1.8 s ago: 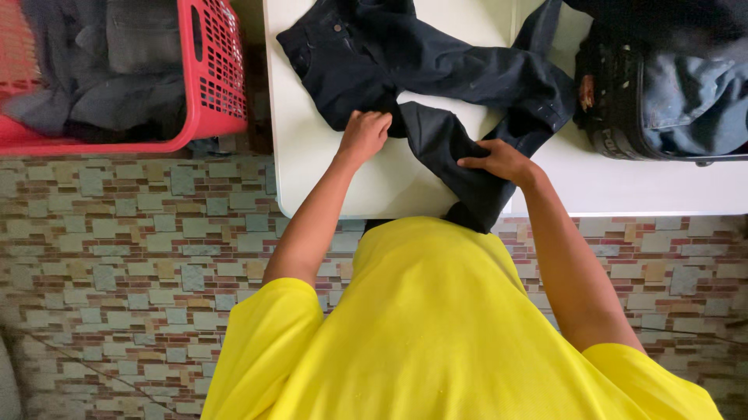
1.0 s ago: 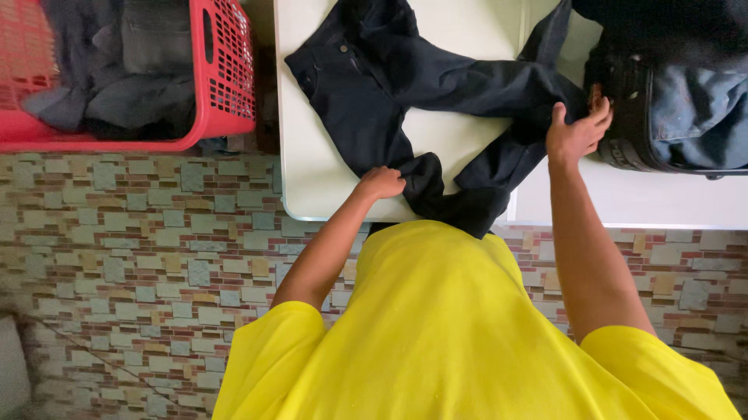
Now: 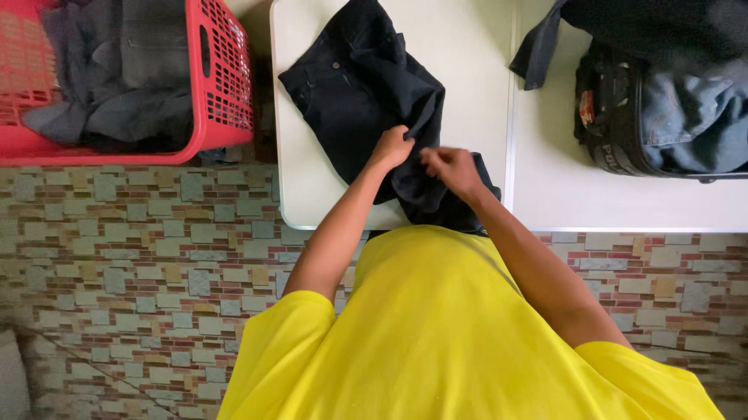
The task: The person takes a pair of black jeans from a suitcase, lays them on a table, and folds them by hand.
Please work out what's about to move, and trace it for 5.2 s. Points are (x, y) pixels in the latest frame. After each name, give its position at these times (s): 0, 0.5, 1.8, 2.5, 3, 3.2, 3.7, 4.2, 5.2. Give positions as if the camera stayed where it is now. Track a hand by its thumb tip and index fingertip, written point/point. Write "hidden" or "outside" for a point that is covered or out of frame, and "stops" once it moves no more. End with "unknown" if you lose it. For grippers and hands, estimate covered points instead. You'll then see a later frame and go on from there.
black jeans: (395, 111) (389, 111) (413, 115) (393, 140) (396, 151) (399, 152) (394, 122) (390, 122) (381, 119)
left hand: (414, 140)/(410, 134) (430, 142)/(433, 125) (349, 55)/(352, 60) (382, 131)/(382, 138) (382, 175)/(370, 186) (391, 177)/(385, 182) (378, 115)/(362, 125) (379, 127)/(383, 124) (394, 144)/(398, 143)
right hand: (426, 154)/(424, 159) (432, 122)/(431, 89) (453, 139)/(465, 110) (424, 172)/(439, 155) (427, 189)/(439, 166) (426, 206)/(441, 171) (442, 130)/(449, 104) (467, 129)/(477, 129) (429, 149)/(420, 150)

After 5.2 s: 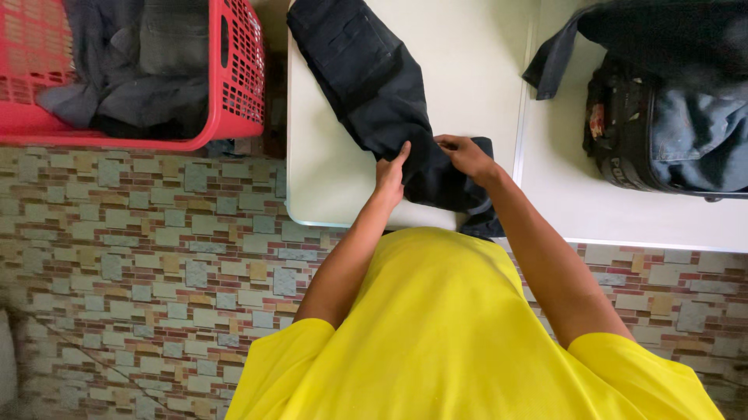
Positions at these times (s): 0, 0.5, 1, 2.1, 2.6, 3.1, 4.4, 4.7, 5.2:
left hand: (407, 144)/(410, 144) (418, 152)/(411, 152) (409, 149)/(399, 142) (391, 150)/(396, 144) (387, 137)/(402, 132) (398, 150)/(381, 137) (415, 163)/(419, 164) (385, 141)/(393, 138) (384, 136)/(378, 119)
right hand: (441, 151)/(432, 152) (436, 147)/(435, 150) (452, 124)/(455, 120) (434, 151)/(436, 145) (431, 128)/(435, 124) (432, 176)/(428, 166) (434, 159)/(432, 153) (451, 124)/(453, 119) (436, 163)/(434, 158)

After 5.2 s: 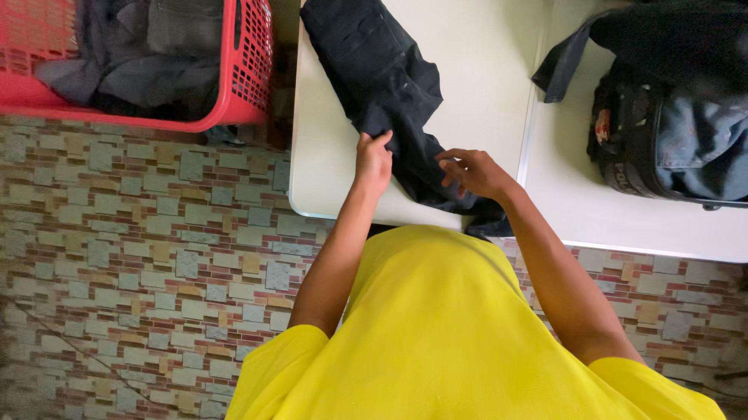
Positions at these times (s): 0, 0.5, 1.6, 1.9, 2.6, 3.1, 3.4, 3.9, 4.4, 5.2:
left hand: (389, 132)/(384, 114) (410, 149)/(396, 144) (410, 147)/(408, 142) (425, 150)/(408, 147) (445, 169)/(443, 163) (450, 192)/(451, 191) (455, 180)/(449, 174) (451, 149)/(458, 148) (474, 155)/(482, 155) (437, 173)/(435, 156)
right hand: (441, 161)/(438, 156) (431, 161)/(453, 126) (443, 163)/(443, 148) (443, 150)/(449, 142) (468, 152)/(472, 149) (484, 187)/(499, 180) (484, 176)/(483, 171) (505, 164)/(514, 165) (508, 165)/(493, 161) (479, 170)/(476, 171)

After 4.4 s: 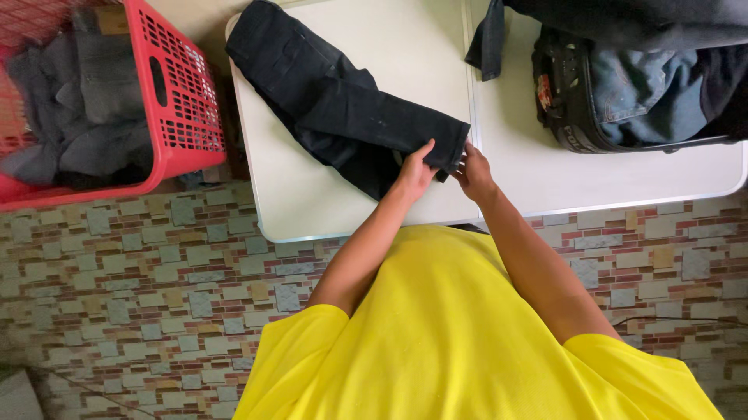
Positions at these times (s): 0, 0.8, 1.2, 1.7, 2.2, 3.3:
black jeans: (348, 113) (341, 116) (340, 115) (342, 114) (343, 111) (363, 130)
left hand: (431, 141)/(440, 139) (405, 166)/(399, 149) (411, 156)/(388, 138) (404, 155)/(392, 145) (395, 176)/(384, 148) (393, 176)/(397, 180)
right hand: (469, 143)/(455, 142) (442, 154)/(442, 155) (439, 154)/(442, 151) (444, 145)/(442, 144) (451, 150)/(451, 149) (448, 142)/(453, 134)

